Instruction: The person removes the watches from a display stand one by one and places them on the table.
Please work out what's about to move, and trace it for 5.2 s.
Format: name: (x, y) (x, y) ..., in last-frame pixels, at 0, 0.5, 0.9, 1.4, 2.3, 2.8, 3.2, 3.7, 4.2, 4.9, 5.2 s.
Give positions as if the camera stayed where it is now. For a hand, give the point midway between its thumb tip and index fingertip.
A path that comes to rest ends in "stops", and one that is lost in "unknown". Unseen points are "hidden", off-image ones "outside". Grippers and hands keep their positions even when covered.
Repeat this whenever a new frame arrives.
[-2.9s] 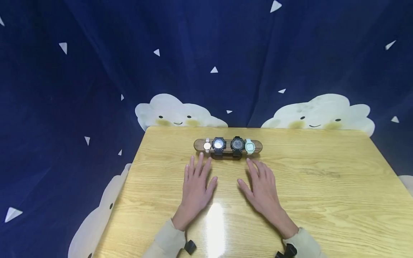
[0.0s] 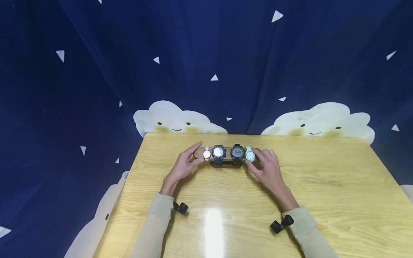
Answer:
mint green digital watch: (250, 155) (250, 155) (250, 155) (250, 154) (252, 154) (254, 153) (255, 153) (256, 154) (259, 153) (264, 150) (266, 149)
right hand: (250, 156) (249, 157) (249, 157) (249, 155) (253, 154) (256, 154) (257, 154) (258, 154) (261, 154) (266, 152) (268, 150)

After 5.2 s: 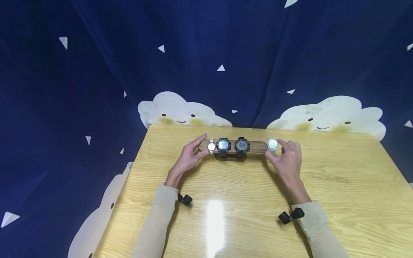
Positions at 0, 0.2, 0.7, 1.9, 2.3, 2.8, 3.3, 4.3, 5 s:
mint green digital watch: (272, 144) (275, 144) (279, 145) stops
right hand: (274, 145) (276, 145) (281, 146) (287, 146) (284, 147) (285, 150) (284, 152) (282, 148) (280, 148)

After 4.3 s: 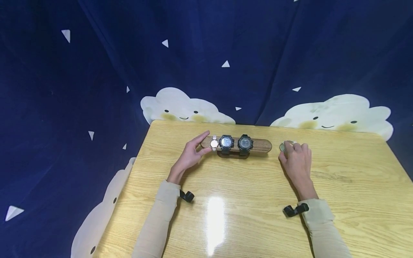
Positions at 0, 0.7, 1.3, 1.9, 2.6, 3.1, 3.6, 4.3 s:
right hand: (285, 147) (283, 147) (282, 142) (266, 144) (254, 146) (251, 146) (249, 146) (247, 145)

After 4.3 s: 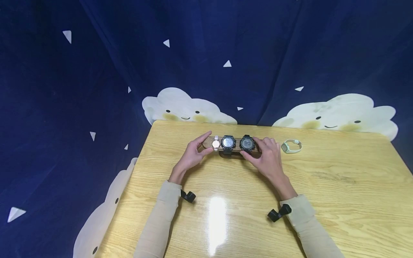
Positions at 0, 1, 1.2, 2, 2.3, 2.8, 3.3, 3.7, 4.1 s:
black digital sports watch: (247, 143) (248, 144) (249, 144) (253, 144) (254, 144) (255, 144) stops
right hand: (249, 146) (249, 146) (250, 146) (254, 146) (256, 146) (257, 146) stops

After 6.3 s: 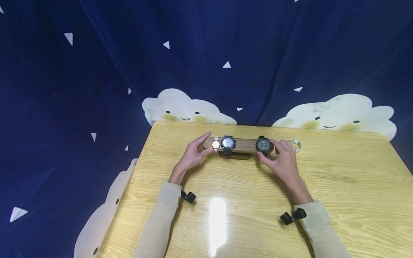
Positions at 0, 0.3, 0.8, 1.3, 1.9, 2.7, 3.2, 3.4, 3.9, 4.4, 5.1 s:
black digital sports watch: (263, 145) (264, 146) (266, 145) (269, 145) (273, 144) (278, 143) (279, 143) (281, 142) (284, 142) (287, 142) (292, 142)
right hand: (265, 148) (265, 148) (267, 148) (271, 147) (274, 146) (280, 145) (282, 145) (283, 144) (286, 144) (290, 143) (294, 143)

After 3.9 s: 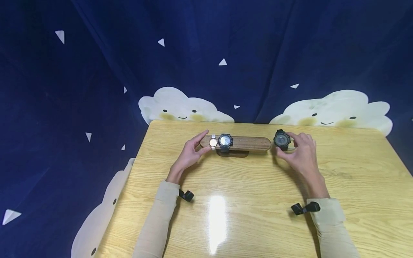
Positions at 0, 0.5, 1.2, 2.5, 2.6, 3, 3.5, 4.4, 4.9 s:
black digital sports watch: (281, 139) (285, 139) (289, 139) (298, 138) (299, 138) (301, 138) (304, 139) (308, 141) (309, 143)
right hand: (284, 141) (287, 141) (291, 140) (299, 139) (300, 140) (302, 140) (306, 140) (310, 142) (312, 144)

